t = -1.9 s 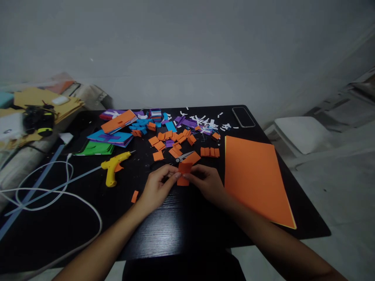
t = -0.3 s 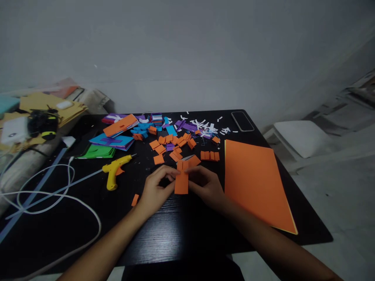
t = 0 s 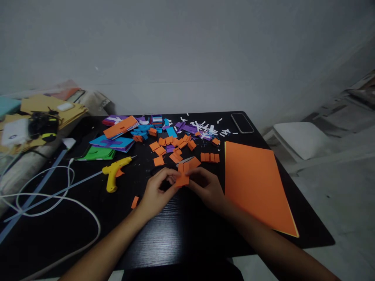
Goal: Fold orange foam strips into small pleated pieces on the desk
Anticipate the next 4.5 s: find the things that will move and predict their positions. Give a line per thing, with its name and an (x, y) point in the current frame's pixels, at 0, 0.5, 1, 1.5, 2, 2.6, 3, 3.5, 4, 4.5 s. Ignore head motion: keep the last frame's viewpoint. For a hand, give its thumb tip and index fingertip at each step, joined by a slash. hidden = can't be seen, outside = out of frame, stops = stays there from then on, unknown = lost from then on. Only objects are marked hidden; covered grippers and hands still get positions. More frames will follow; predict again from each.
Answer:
small folded orange strip: (183, 177) (182, 172) (183, 174) (180, 176) (181, 182) (186, 186) (187, 194) stops
left hand: (180, 182)/(180, 177) (178, 176)/(177, 175) (174, 176)/(178, 171) (175, 177)/(178, 171) (175, 180)/(177, 180) (184, 207)/(185, 175) (178, 187)/(184, 181) stops
right hand: (185, 182)/(186, 176) (187, 180)/(185, 175) (188, 177)/(188, 168) (187, 179)/(185, 169) (187, 178)/(184, 171) (185, 179)/(185, 177) (182, 184)/(183, 180) stops

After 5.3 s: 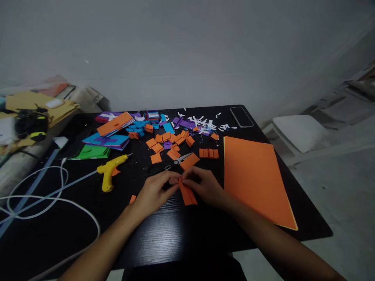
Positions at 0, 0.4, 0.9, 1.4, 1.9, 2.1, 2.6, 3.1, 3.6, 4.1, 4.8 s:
right hand: (182, 181)/(182, 182) (182, 180)/(183, 179) (182, 183)/(182, 182) (182, 183)/(182, 181) (181, 183)/(183, 181) (180, 182)/(183, 181) (182, 179)/(179, 175) stops

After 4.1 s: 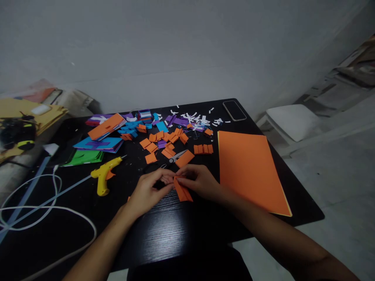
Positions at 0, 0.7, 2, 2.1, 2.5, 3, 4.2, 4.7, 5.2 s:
small folded orange strip: (182, 190) (180, 188) (178, 178) (178, 178) (175, 179) (170, 178) (174, 182) stops
left hand: (174, 183)/(175, 177) (175, 178)/(175, 177) (182, 193)/(174, 163) (187, 197)/(172, 160) (170, 182)/(177, 173) (172, 179)/(173, 173) (162, 184)/(179, 176) (172, 189)/(180, 173) (168, 184)/(177, 177)
right hand: (176, 180)/(175, 178) (177, 177)/(175, 175) (182, 173)/(180, 171) (182, 172)/(181, 170) (180, 174)/(179, 172) (178, 177)/(177, 173) (182, 171)/(179, 168) (180, 171)/(179, 166) (179, 176)/(179, 165)

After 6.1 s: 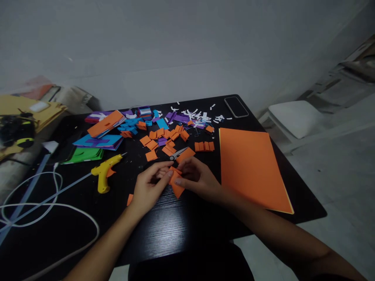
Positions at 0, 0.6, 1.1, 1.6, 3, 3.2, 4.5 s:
left hand: (173, 172)/(173, 164) (173, 173)/(172, 167) (174, 173)/(172, 168) (173, 172)/(173, 172) stops
right hand: (175, 182)/(180, 170) (177, 177)/(182, 175) (177, 178)/(180, 170) (177, 178)/(177, 172) (180, 175)/(179, 173) stops

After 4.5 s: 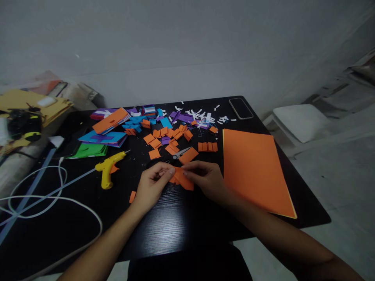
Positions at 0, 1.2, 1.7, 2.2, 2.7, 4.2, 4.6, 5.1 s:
small folded orange strip: (182, 178) (182, 177) (178, 175) (183, 181) (177, 180) (182, 182) (180, 183) (177, 185)
left hand: (176, 169)/(175, 172) (172, 167)/(173, 173) (173, 165)/(173, 171) (171, 181)/(183, 177) (171, 180)/(177, 177) (173, 182)/(177, 183) (173, 182)/(177, 183) (176, 184)/(178, 183)
right hand: (183, 173)/(182, 170) (182, 173)/(182, 170) (186, 166)/(181, 165) (181, 173)/(184, 170) (185, 172)/(181, 170) (183, 185)/(188, 192) (183, 189)/(183, 197) (182, 193)/(180, 200)

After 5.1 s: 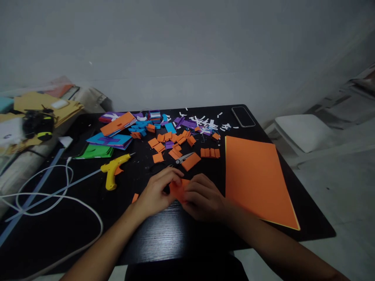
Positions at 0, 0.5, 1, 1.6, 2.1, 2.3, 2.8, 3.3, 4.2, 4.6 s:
small folded orange strip: (179, 190) (174, 185) (180, 183) (181, 184) (185, 181) (184, 182) (188, 191) (181, 180) (182, 179) (182, 185)
left hand: (178, 188)/(180, 187) (178, 183)/(178, 183) (177, 182)/(183, 180) (177, 183)/(181, 182) (172, 183)/(183, 182) (172, 170)/(178, 180) (181, 177)/(180, 176) (176, 174)/(175, 173) (178, 177)/(177, 172) (178, 178)/(181, 174)
right hand: (184, 198)/(182, 204) (187, 171)/(186, 171) (187, 176)/(184, 172) (185, 184)/(180, 182) (186, 180)/(182, 179) (186, 180)/(183, 182) (187, 180)/(183, 183) (189, 185)/(184, 178) (186, 179)/(184, 181) (186, 182)/(186, 184)

